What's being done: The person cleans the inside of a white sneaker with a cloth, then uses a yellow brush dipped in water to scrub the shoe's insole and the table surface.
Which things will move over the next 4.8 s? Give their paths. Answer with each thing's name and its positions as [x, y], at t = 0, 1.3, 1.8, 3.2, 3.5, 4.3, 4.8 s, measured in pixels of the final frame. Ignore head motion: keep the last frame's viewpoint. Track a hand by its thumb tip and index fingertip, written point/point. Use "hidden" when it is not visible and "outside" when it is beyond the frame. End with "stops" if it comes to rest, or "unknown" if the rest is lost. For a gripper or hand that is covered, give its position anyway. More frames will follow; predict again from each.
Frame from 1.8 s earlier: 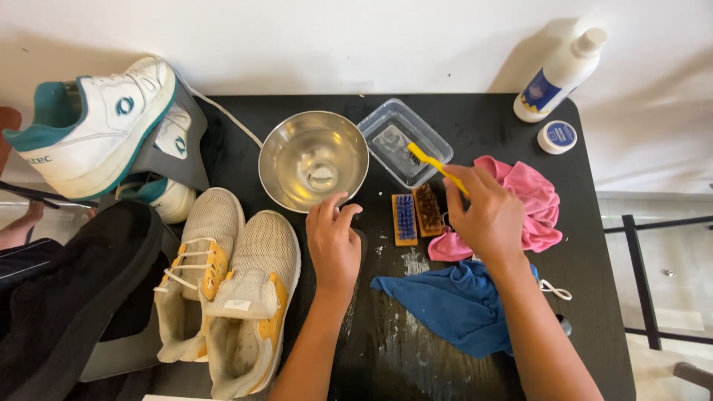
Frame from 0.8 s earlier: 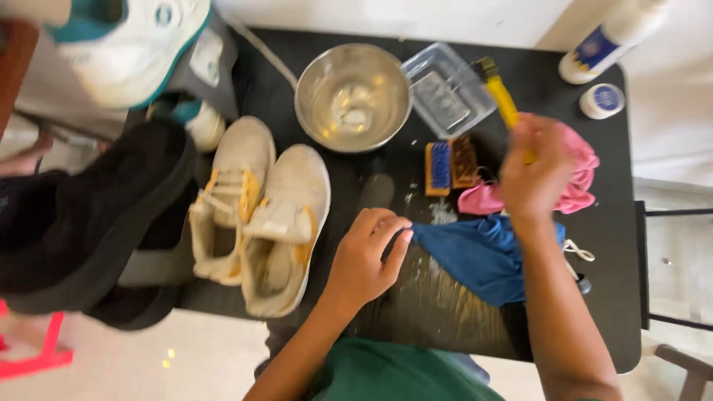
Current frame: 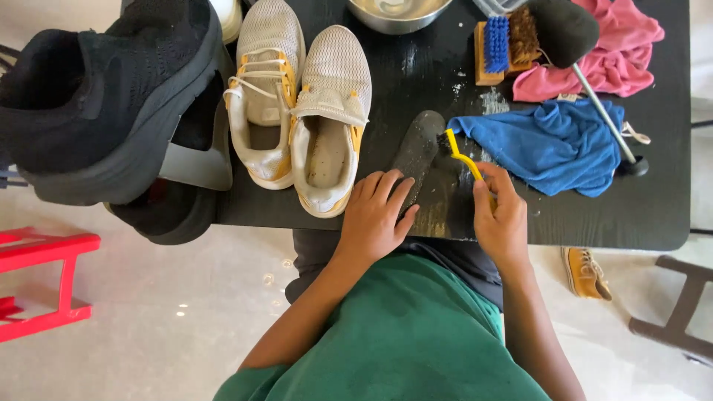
yellow toothbrush-style brush: [467, 163] [452, 102] [444, 112] [449, 117] stops
clear plastic container: [498, 6] [498, 6] [498, 6] [498, 6] [498, 6] outside outside
black insole: [412, 159] [412, 124] stops
left hand: [418, 204]/[411, 182] [419, 175]/[407, 135] [418, 176]/[402, 137] [422, 176]/[420, 135] stops
right hand: [482, 182]/[477, 166] [485, 112]/[466, 105] [479, 112]/[460, 111] [408, 36]/outside [440, 5]/outside outside outside

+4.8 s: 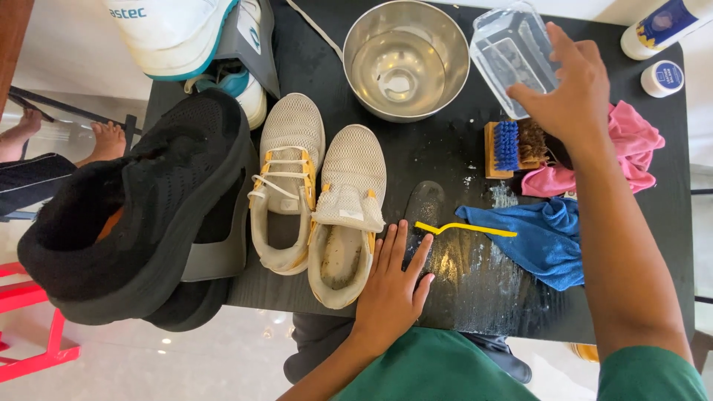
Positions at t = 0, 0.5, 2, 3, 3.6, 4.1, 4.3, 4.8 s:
yellow toothbrush-style brush: [462, 226] [462, 226] [462, 226] [457, 232] [459, 223] [440, 256] [453, 226] [441, 257]
clear plastic container: [515, 59] [536, 99] [451, 148] [465, 145] stops
left hand: [431, 273]/[431, 235] [432, 274]/[431, 235] [434, 282]/[434, 245] [435, 278]/[418, 230] [434, 269]/[417, 230] [414, 264]/[416, 230] stops
right hand: [515, 88]/[550, 26] [536, 138]/[572, 71] [448, 184]/[480, 130] [455, 242]/[456, 232] [479, 232]/[454, 220] [470, 257]/[435, 244] [478, 241]/[448, 224] [467, 262]/[438, 242]

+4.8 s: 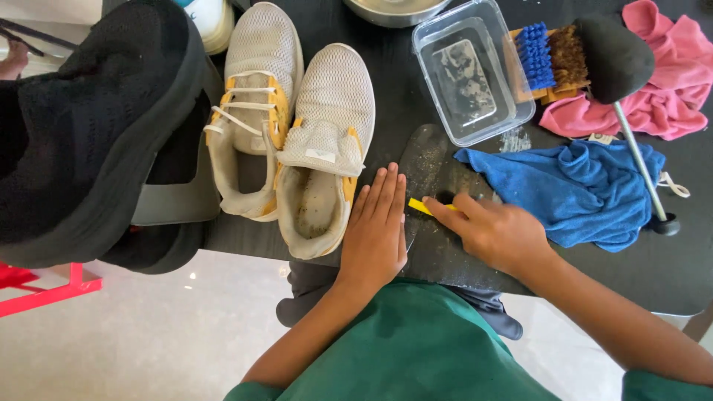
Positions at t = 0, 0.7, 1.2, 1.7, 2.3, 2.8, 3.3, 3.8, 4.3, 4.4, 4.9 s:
yellow toothbrush-style brush: [429, 208] [426, 204] [439, 182] [432, 195] [429, 192] [445, 164] [430, 200] [440, 163] [435, 158] [431, 161] [427, 160]
left hand: [398, 216]/[405, 177] [397, 216]/[404, 177] [396, 216]/[404, 177] [394, 218]/[403, 178] [395, 218]/[403, 179] [397, 217]/[403, 178] [398, 217]/[404, 179] [397, 218]/[403, 181] [392, 220]/[400, 182] [392, 221]/[400, 184] [391, 220]/[398, 191]
right hand: [461, 214]/[430, 191] [462, 212]/[432, 189] [470, 202]/[437, 178] [468, 209]/[436, 183] [467, 203]/[432, 177] [476, 180]/[440, 159] [468, 205]/[429, 187] [472, 190]/[433, 165] [462, 180]/[431, 158] stops

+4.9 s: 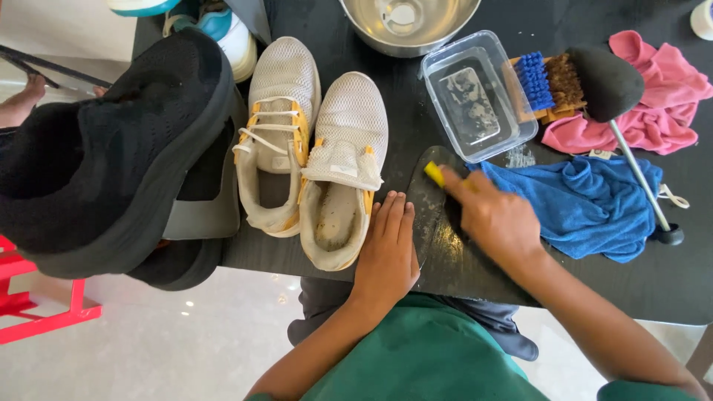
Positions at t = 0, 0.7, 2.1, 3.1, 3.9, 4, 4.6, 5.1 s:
yellow toothbrush-style brush: [441, 177] [455, 178] [444, 187] [448, 181] [436, 196] [438, 195] [427, 198] [457, 176]
right hand: [472, 197]/[442, 175] [482, 205]/[450, 182] [473, 204]/[462, 202] [467, 193]/[466, 196] [450, 207]/[456, 215] [453, 203]/[460, 212] [454, 209]/[446, 209] [467, 195]/[467, 199]

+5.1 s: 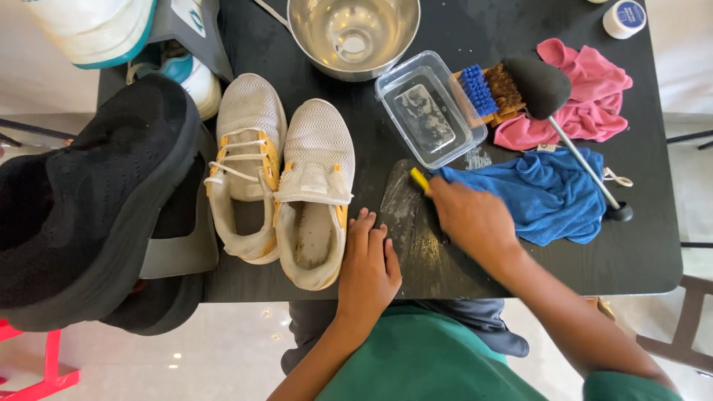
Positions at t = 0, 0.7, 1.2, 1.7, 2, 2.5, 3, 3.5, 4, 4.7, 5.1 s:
yellow toothbrush-style brush: [422, 182] [427, 194] [403, 241] [406, 215] [408, 204] [404, 240] [415, 208] [394, 229] [422, 192] [427, 228] [449, 220]
left hand: [389, 241]/[386, 228] [376, 240]/[375, 212] [366, 246]/[369, 202] [365, 246]/[361, 201] [366, 245]/[360, 200] [366, 246]/[366, 202] [367, 243]/[367, 202] [367, 243]/[363, 202] [369, 245]/[371, 203] [370, 240]/[386, 222] [407, 251]/[409, 229]
right hand: [434, 199]/[435, 202] [439, 211]/[442, 215] [429, 245]/[425, 246] [428, 233]/[420, 231] [430, 225]/[423, 222] [427, 249]/[428, 249] [431, 229]/[433, 231] [420, 236]/[413, 233] [437, 214]/[438, 215] [439, 247]/[443, 247] [460, 237]/[456, 218]

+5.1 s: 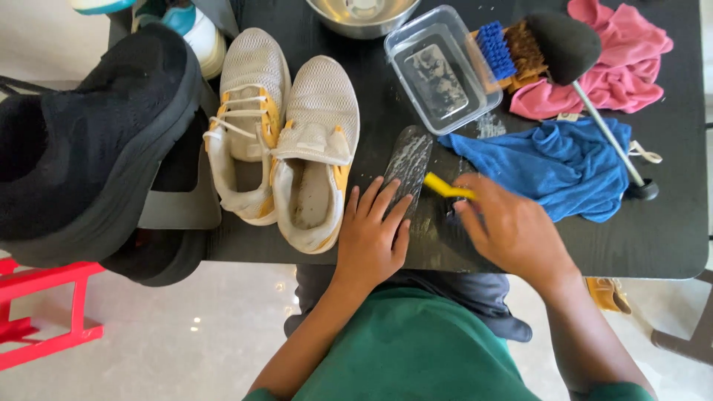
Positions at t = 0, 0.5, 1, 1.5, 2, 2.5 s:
yellow toothbrush-style brush: [451, 190] [477, 78] [482, 77] [471, 91] [473, 83] [490, 75]
black insole: [403, 178] [388, 162] [389, 149] [392, 144] stops
left hand: [406, 221]/[409, 199] [414, 191]/[396, 163] [410, 173]/[410, 166] [415, 180]/[419, 178] [414, 175]/[417, 173] [413, 173]/[414, 167]
right hand: [462, 209]/[459, 188] [507, 90]/[495, 74] [500, 98]/[492, 85] [495, 102]/[493, 99] [502, 92]/[499, 95] [510, 88]/[506, 82]

